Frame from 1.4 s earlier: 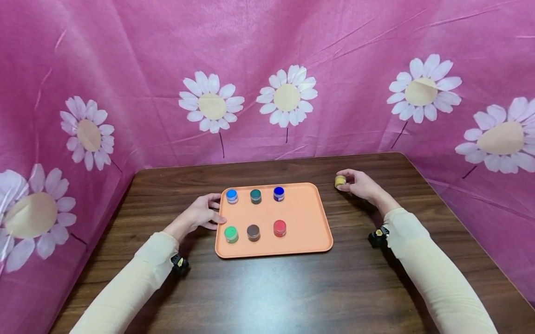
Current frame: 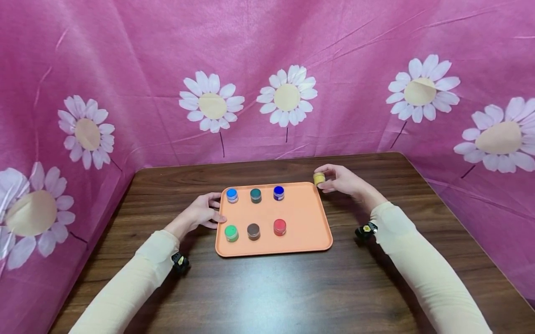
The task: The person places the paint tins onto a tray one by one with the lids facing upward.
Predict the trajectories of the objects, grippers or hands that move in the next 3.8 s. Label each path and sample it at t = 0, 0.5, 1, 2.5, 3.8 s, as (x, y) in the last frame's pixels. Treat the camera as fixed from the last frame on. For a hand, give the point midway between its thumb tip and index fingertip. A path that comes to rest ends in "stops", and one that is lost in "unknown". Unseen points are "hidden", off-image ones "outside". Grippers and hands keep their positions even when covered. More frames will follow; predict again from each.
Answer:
yellow paint tin: (319, 179) (302, 183) (299, 184) (301, 188) (300, 191)
right hand: (324, 181) (306, 186) (302, 187) (302, 192) (300, 195)

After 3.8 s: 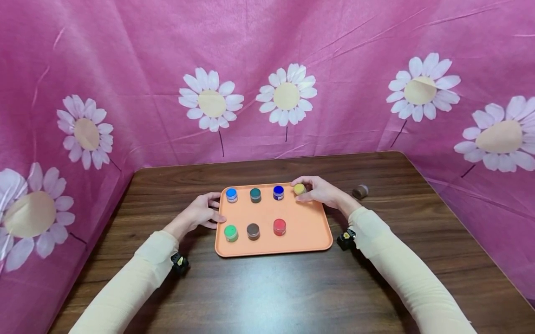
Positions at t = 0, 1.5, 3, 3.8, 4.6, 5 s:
right hand: (299, 194) (299, 193) (330, 175) (370, 185) (362, 195) (361, 196)

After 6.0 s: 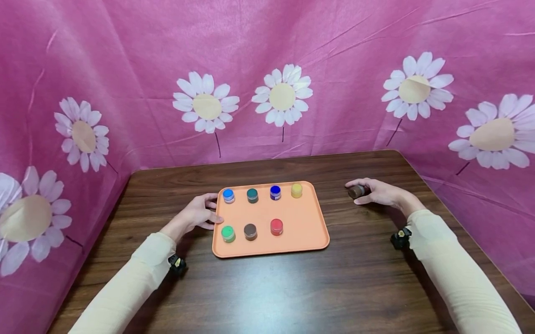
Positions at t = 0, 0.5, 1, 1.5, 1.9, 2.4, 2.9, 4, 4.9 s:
brown paint tin: (356, 191) (357, 192) (356, 193) (338, 194) (325, 199) (309, 212) (305, 215) (305, 219) (303, 221)
right hand: (357, 195) (358, 197) (358, 197) (341, 198) (325, 205) (315, 217) (309, 220) (309, 226) (307, 225)

